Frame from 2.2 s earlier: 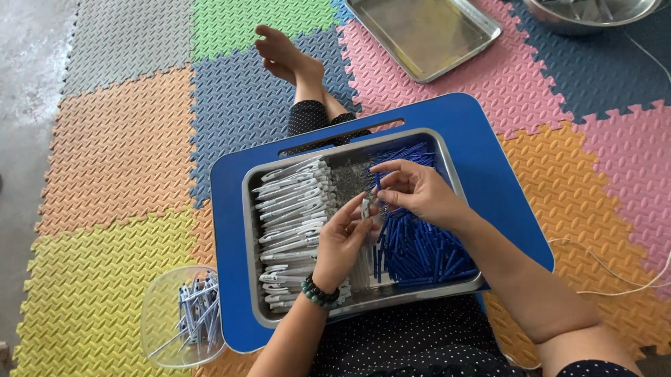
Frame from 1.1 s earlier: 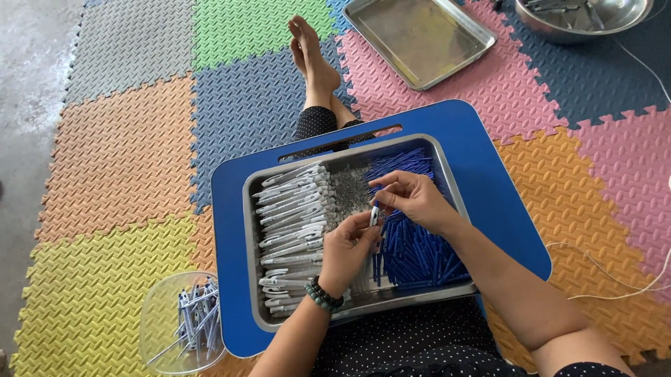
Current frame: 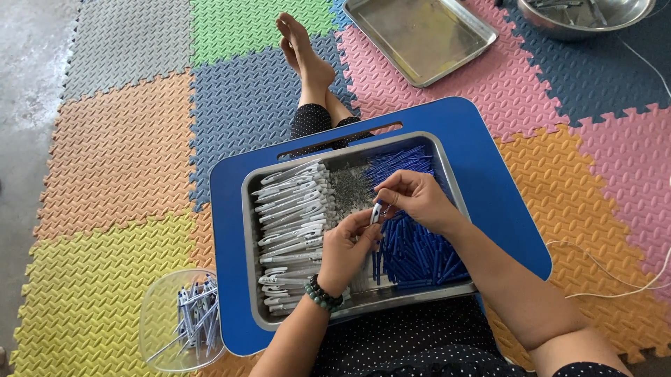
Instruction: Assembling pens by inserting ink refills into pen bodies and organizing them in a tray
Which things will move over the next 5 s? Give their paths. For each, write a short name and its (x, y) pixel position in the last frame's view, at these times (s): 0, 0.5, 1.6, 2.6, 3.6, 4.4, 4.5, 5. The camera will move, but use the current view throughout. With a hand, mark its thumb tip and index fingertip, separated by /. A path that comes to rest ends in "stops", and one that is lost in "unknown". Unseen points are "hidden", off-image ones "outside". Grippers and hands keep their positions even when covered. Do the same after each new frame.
white pen body: (375, 218) (380, 210) (187, 233) hidden hidden hidden hidden hidden
left hand: (376, 227)/(374, 213) (372, 228)/(376, 216) (202, 256)/(187, 246) (318, 286)/(314, 271) (346, 231)/(351, 219) (372, 228)/(369, 202) (376, 229)/(373, 204) (378, 235)/(376, 213)
right hand: (379, 193)/(377, 189) (390, 175)/(387, 183) (371, 220)/(373, 215) (388, 215)/(390, 209) (372, 222)/(368, 220) (383, 198)/(379, 187) (384, 195)/(385, 183) (380, 216)/(375, 211)

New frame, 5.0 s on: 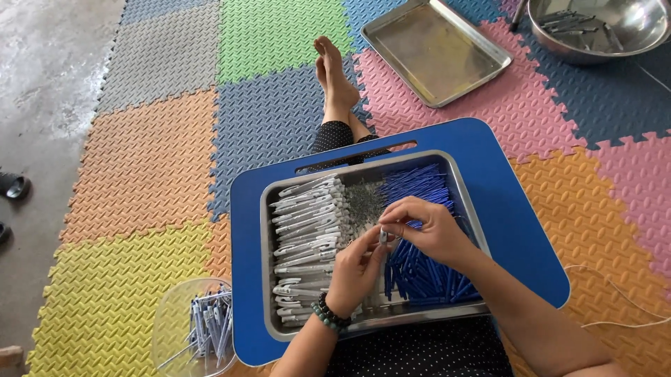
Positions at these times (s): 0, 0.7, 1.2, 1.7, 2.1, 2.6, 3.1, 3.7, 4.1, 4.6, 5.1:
white pen body: (383, 239) (375, 236) (379, 243) (384, 246) (380, 244) (383, 243) (382, 240) (365, 234) (364, 232) (371, 233) (385, 239)
thin blue ink refill: hidden hidden (399, 215) (401, 204) (392, 193) (395, 185) (389, 192) hidden hidden hidden hidden
blue pen plunger: hidden hidden hidden hidden hidden hidden hidden hidden (380, 223) (382, 216) (393, 216)
left hand: (385, 249)/(384, 227) (375, 246)/(368, 216) (379, 254)/(375, 221) (382, 257)/(382, 224) (381, 256)/(376, 223) (382, 258)/(382, 228) (382, 256)/(381, 228) (366, 246)/(360, 219) (365, 243)/(352, 212) (373, 244)/(368, 218) (383, 251)/(383, 225)
right hand: (387, 231)/(382, 225) (427, 215)/(431, 217) (419, 206)/(412, 207) (416, 187)/(403, 194) (414, 187)/(407, 190) (389, 211)/(384, 203) (387, 217)/(381, 207) (376, 245)/(373, 241) (387, 225)/(384, 220) (398, 216)/(390, 214) (400, 209)/(399, 197)

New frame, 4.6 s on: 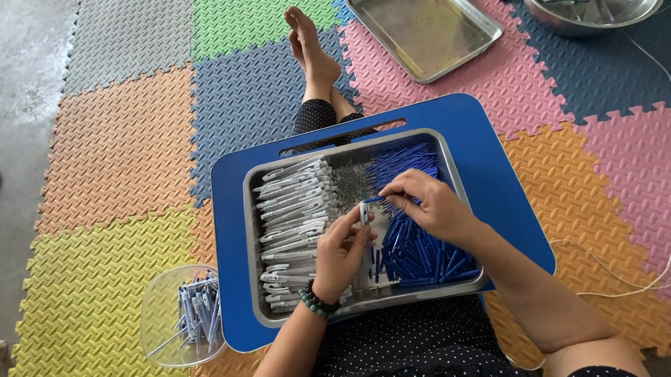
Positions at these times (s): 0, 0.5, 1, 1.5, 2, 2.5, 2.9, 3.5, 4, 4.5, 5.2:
white pen body: (364, 217) (378, 222) (377, 220) (381, 212) (380, 213) (251, 213) hidden hidden hidden hidden hidden
left hand: (366, 227)/(361, 202) (377, 234)/(377, 208) (375, 229)/(377, 206) (372, 234)/(375, 218) (371, 232)/(375, 218) (269, 249)/(257, 222) (168, 308)/(157, 301) (371, 229)/(358, 225) (375, 223)/(370, 214) (373, 219)/(371, 204) (383, 226)/(380, 214)
right hand: (391, 199)/(383, 197) (393, 192)/(392, 179) (384, 196)/(379, 188) (394, 182)/(390, 183) (392, 187)/(386, 189) (388, 191)/(384, 185) (376, 209)/(372, 208) (379, 195)/(377, 187) (379, 172)/(375, 169) (377, 193)/(377, 182) (381, 217)/(380, 209)

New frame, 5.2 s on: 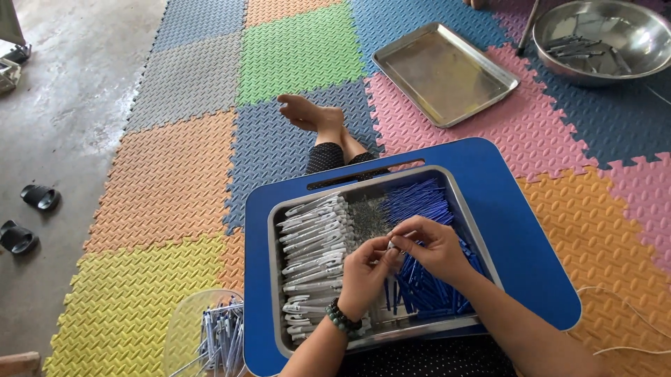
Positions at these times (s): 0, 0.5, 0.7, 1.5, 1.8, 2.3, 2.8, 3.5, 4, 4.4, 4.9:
left hand: (397, 254)/(395, 243) (384, 242)/(383, 223) (379, 241)/(383, 226) (382, 247)/(380, 224) (384, 247)/(382, 226) (397, 258)/(400, 236) (382, 244)/(385, 222) (378, 245)/(375, 220) (385, 249)/(384, 226) (391, 255)/(392, 233) (392, 256)/(393, 234)
right hand: (395, 245)/(395, 237) (415, 212)/(408, 208) (427, 210)/(428, 209) (424, 217)/(419, 216) (429, 218)/(424, 217) (413, 207)/(402, 213) (415, 232)/(413, 234) (426, 231)/(426, 229) (412, 226)/(404, 224) (408, 227)/(401, 221) (399, 220)/(398, 212)

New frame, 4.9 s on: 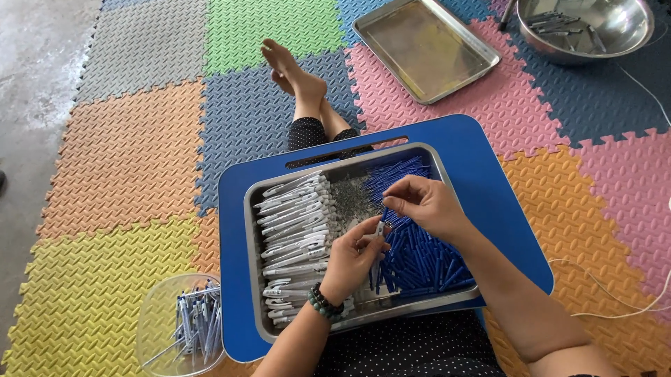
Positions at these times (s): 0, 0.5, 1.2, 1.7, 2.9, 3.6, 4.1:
white pen body: (379, 232) (377, 229) (384, 222) (384, 223) (207, 210) hidden hidden
left hand: (380, 240)/(381, 217) (378, 239)/(375, 222) (379, 241)/(381, 227) (379, 239)/(379, 225) (231, 240)/(222, 221) (203, 268)/(192, 257) (369, 245)/(363, 221)
right hand: (388, 204)/(386, 195) (381, 212)/(380, 199) (394, 188)/(393, 192) (390, 195)/(391, 202) (379, 218)/(376, 212) (360, 233)/(357, 227) (375, 233)/(369, 224)

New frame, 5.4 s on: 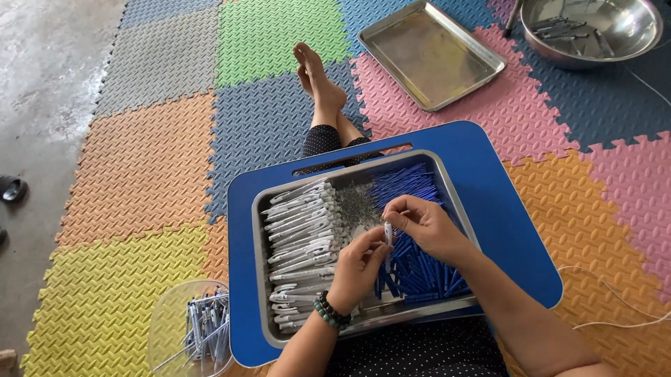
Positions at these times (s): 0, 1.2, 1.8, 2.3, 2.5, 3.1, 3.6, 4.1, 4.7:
white pen body: (389, 237) (375, 235) (390, 246) (395, 250) (389, 242) (377, 241) (373, 236) (375, 237) (387, 243)
thin blue ink refill: hidden (403, 205) (412, 211) (403, 223) hidden hidden hidden hidden hidden
blue pen plunger: hidden hidden hidden hidden hidden hidden (389, 231) (390, 215) (388, 215)
left hand: (387, 250)/(389, 228) (381, 246)/(368, 209) (390, 263)/(394, 223) (393, 268)/(399, 230) (392, 257)/(389, 219) (382, 252)/(373, 215) (382, 248)/(367, 214) (384, 249)/(369, 213) (391, 259)/(382, 222)
right hand: (387, 218)/(385, 220) (424, 208)/(417, 199) (435, 206)/(421, 200) (406, 220)/(395, 218) (406, 231)/(380, 210) (405, 256)/(407, 254) (401, 237)/(395, 230) (394, 206)/(389, 199) (392, 209)/(389, 201)

